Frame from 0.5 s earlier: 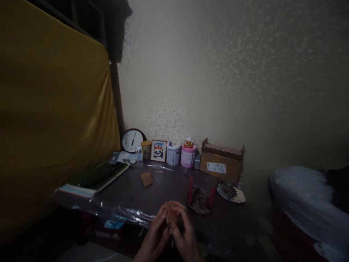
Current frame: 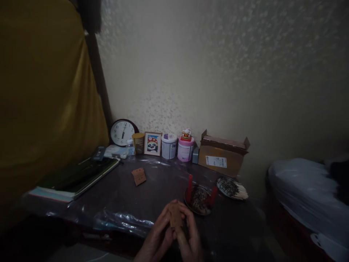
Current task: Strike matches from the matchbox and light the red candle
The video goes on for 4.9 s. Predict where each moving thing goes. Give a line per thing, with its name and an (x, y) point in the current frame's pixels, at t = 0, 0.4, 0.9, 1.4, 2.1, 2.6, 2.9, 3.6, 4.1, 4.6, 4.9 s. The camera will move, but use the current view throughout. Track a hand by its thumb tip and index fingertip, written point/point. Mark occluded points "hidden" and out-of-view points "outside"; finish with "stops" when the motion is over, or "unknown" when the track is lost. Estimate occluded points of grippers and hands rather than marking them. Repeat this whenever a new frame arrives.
brown matchbox: (175, 215) (171, 216) (168, 215) (167, 216) (164, 216) (165, 216) (167, 217) (167, 229) (167, 235) (167, 232) (168, 230)
left hand: (168, 213)/(175, 202) (166, 212)/(172, 201) (164, 213)/(169, 200) (162, 213)/(167, 200) (160, 213)/(166, 200) (161, 214)/(166, 201) (162, 215)/(168, 202) (164, 217)/(174, 212) (165, 223)/(174, 217) (163, 222)/(172, 212) (163, 220)/(170, 210)
right hand: (178, 223)/(178, 208) (172, 222)/(172, 207) (170, 223)/(172, 207) (169, 225)/(169, 211) (167, 225)/(166, 211) (168, 223)/(167, 215) (169, 223)/(167, 215) (179, 221)/(173, 221) (179, 228)/(176, 232) (190, 216)/(187, 217) (187, 214)/(185, 215)

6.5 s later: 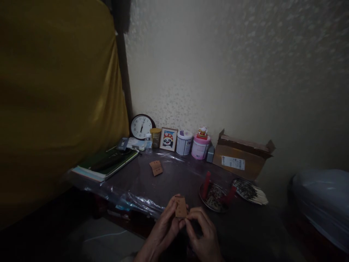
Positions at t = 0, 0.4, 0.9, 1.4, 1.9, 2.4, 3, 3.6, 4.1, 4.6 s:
brown matchbox: (181, 207) (181, 208) (181, 208) (181, 209) (181, 209) (180, 207) (182, 208) (187, 219) (189, 220) (192, 225)
wooden match: hidden hidden hidden hidden hidden hidden hidden (218, 212) (211, 219) (201, 227)
left hand: (175, 202)/(180, 196) (175, 203)/(179, 199) (175, 203)/(179, 198) (176, 204)/(179, 199) (175, 203)/(177, 197) (177, 203)/(178, 196) (182, 214)/(179, 198) (183, 223)/(185, 214) (183, 224)/(185, 218) (187, 232)/(188, 223)
right hand: (189, 219)/(187, 222) (189, 219)/(188, 223) (189, 219)/(188, 224) (188, 220)/(189, 224) (189, 220)/(189, 223) (189, 217)/(189, 221) (191, 215)/(193, 218) (215, 216)/(214, 209) (219, 224)/(214, 220) (212, 238)/(205, 229)

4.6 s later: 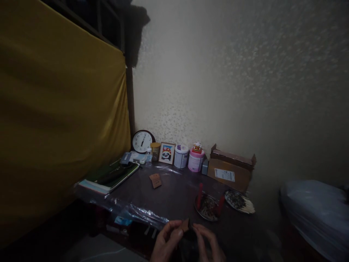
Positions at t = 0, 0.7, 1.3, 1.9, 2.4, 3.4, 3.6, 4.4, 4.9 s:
wooden match: (192, 227) (192, 223) (190, 224) (199, 221) (190, 225) hidden hidden (191, 229) (201, 214)
left hand: (181, 230)/(182, 225) (180, 229)/(181, 225) (180, 227)/(182, 222) (178, 229)/(180, 224) (180, 232)/(181, 226) (180, 233)/(181, 226) (180, 233)/(182, 226) (179, 228)/(179, 222) (174, 229)/(175, 224)
right hand: (200, 235)/(195, 230) (200, 234)/(195, 230) (199, 236)/(194, 231) (203, 227)/(201, 227) (195, 234)/(193, 231) (196, 235)/(192, 230) (195, 235)/(191, 230) (199, 233)/(194, 229) (207, 220)/(205, 221)

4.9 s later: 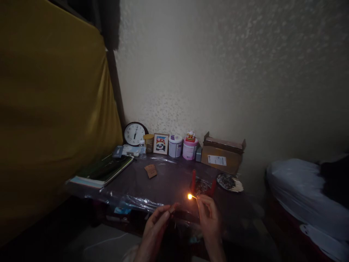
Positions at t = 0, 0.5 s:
brown matchbox: (172, 210) (159, 220)
left hand: (168, 213)/(170, 208) (152, 223)/(156, 218)

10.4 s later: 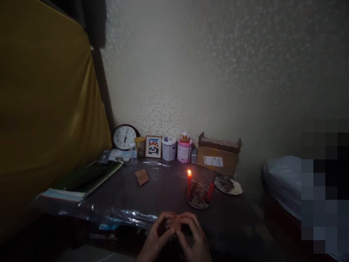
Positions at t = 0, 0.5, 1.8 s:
left hand: (174, 229)/(175, 219) (169, 234)/(170, 223) (164, 223)/(166, 220)
right hand: (179, 229)/(178, 224) (174, 236)/(173, 223) (172, 236)/(172, 222)

